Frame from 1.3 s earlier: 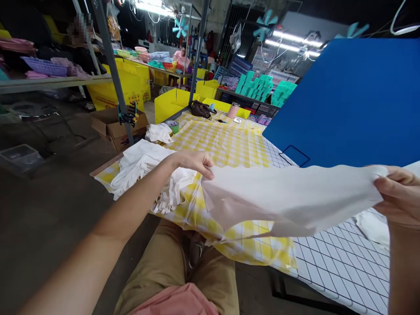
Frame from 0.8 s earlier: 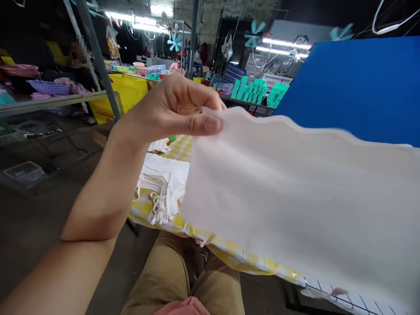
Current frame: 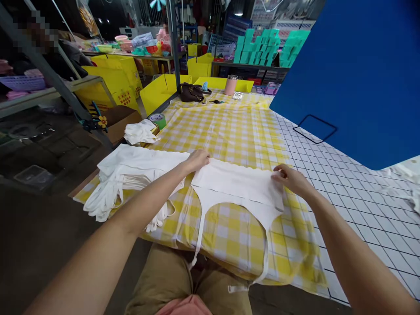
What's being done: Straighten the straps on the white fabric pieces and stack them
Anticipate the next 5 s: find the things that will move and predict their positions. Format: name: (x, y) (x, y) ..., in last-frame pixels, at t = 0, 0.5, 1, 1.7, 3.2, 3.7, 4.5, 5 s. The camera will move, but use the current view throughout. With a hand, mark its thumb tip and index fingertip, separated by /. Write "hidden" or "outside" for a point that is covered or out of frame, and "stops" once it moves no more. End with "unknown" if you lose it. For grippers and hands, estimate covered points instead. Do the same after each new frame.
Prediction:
white strapped fabric top: (238, 188) (236, 185) (235, 187) (234, 191) (237, 198) stops
left hand: (207, 163)/(209, 160) (210, 192)/(209, 175) (211, 205)/(210, 186) (204, 217)/(198, 211) (249, 225)/(249, 204) (253, 213)/(251, 207) (258, 208)/(260, 210) (261, 208)/(260, 210)
right hand: (272, 177)/(273, 173) (271, 194)/(270, 184) (287, 210)/(283, 204) (282, 248)/(285, 251) unknown

